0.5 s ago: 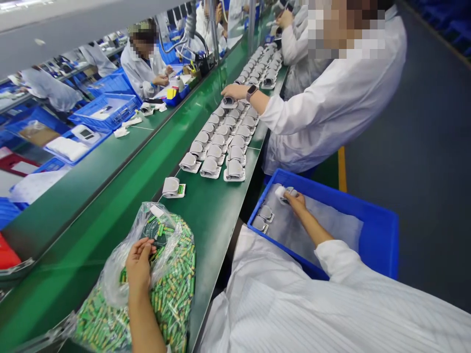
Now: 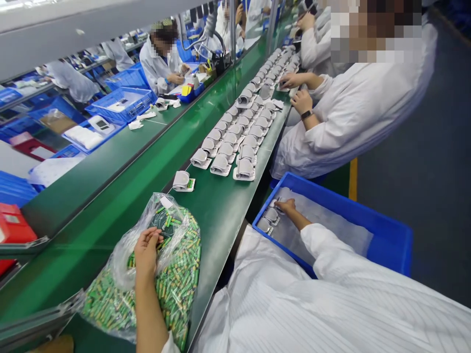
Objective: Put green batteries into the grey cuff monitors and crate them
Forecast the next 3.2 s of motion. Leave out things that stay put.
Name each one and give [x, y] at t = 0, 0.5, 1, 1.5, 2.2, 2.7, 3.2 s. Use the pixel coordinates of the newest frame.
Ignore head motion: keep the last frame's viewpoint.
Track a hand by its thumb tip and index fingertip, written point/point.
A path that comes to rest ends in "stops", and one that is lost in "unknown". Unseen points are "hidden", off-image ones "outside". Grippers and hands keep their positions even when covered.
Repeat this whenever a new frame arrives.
grey cuff monitor: [278, 205] [278, 206] [273, 222] [274, 212] [275, 204] [279, 214] hidden
left hand: [159, 231]/[155, 229] [158, 233]/[155, 229] [158, 234]/[155, 231] [156, 233]/[152, 231] [157, 233]/[152, 231] [154, 238]/[151, 238] [138, 241]/[139, 242]
right hand: [273, 201]/[285, 197] [281, 197]/[284, 202] [259, 187]/[259, 195] [264, 208]/[269, 219] [276, 202]/[279, 207] [273, 182]/[272, 186] [168, 234]/[161, 234]

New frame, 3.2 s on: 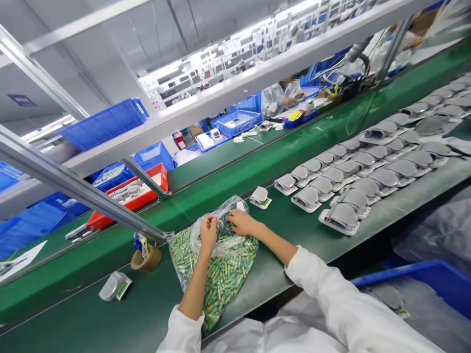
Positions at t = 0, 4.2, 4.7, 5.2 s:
grey cuff monitor: [260, 197] hidden [276, 184] [206, 214]
left hand: [216, 216]/[215, 217] [274, 193]/[264, 184] [280, 185]/[270, 184] [200, 210]/[203, 210]

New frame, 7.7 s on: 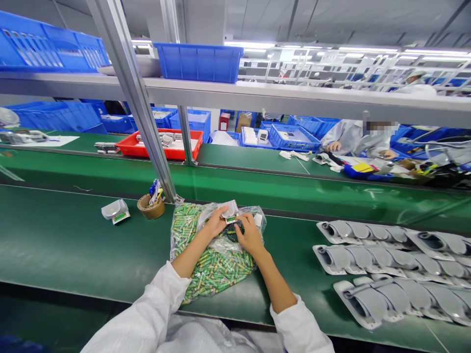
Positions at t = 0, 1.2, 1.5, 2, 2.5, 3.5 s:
grey cuff monitor: [229, 211] [235, 207] [239, 209] [240, 210] [243, 213] [257, 214]
left hand: [228, 206]/[230, 204] [234, 221]/[229, 201] [236, 221]/[232, 201] [236, 222]/[232, 202] [238, 224]/[236, 203] [240, 215]/[240, 208]
right hand: [238, 224]/[236, 220] [239, 221]/[237, 216] [239, 221]/[237, 217] [240, 219]/[243, 219] [241, 218]/[246, 211] [271, 213]/[258, 210]

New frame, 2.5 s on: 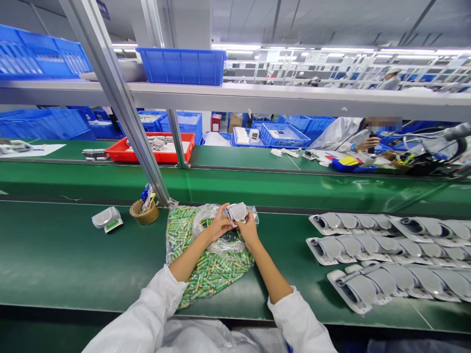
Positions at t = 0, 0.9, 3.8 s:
grey cuff monitor: [237, 213] [251, 213] hidden
left hand: [233, 223]/[229, 204] [234, 215]/[234, 208] [240, 217]/[237, 215]
right hand: [235, 218]/[240, 210] [263, 211]/[252, 209] unknown

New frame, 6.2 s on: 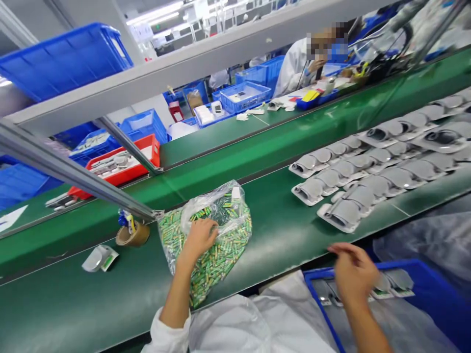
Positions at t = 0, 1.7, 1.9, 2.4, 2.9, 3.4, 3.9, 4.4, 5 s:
grey cuff monitor: [308, 191] [218, 186] [196, 195] [208, 198] [216, 196] [215, 198] [213, 198] stops
left hand: [216, 228]/[218, 226] [218, 187]/[215, 179] [193, 193]/[195, 191] [204, 198]/[203, 195] [208, 207]/[207, 194] [212, 210]/[207, 195] [210, 209]/[204, 193] [211, 206]/[201, 195] [214, 204]/[202, 194]
right hand: [333, 243]/[328, 243] [215, 199]/[214, 204] [219, 199]/[218, 199] [217, 203]/[220, 202] [224, 199]/[224, 197] [220, 202]/[222, 203] [216, 208]/[219, 208] [222, 206]/[215, 198] [222, 200]/[223, 196]

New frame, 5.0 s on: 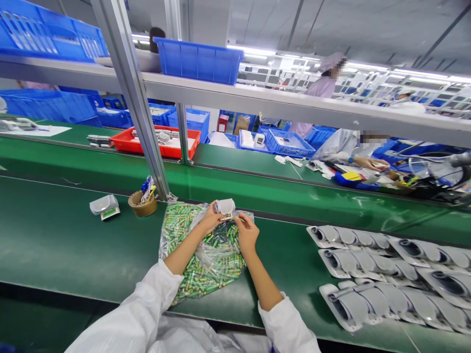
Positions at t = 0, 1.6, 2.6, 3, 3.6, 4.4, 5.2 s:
grey cuff monitor: [225, 209] [232, 211] outside outside [240, 223] [235, 236] [243, 246]
green batteries: [228, 217] hidden hidden hidden hidden [235, 224] hidden
left hand: [227, 216]/[219, 201] [233, 219]/[228, 203] [250, 227]/[246, 221] [249, 224]/[245, 218] [232, 217]/[237, 212] [226, 221]/[229, 218] [250, 237]/[241, 222]
right hand: [237, 217]/[238, 214] [232, 218]/[244, 211] outside outside [232, 227]/[245, 218] [250, 229]/[241, 223] [251, 248]/[253, 240]

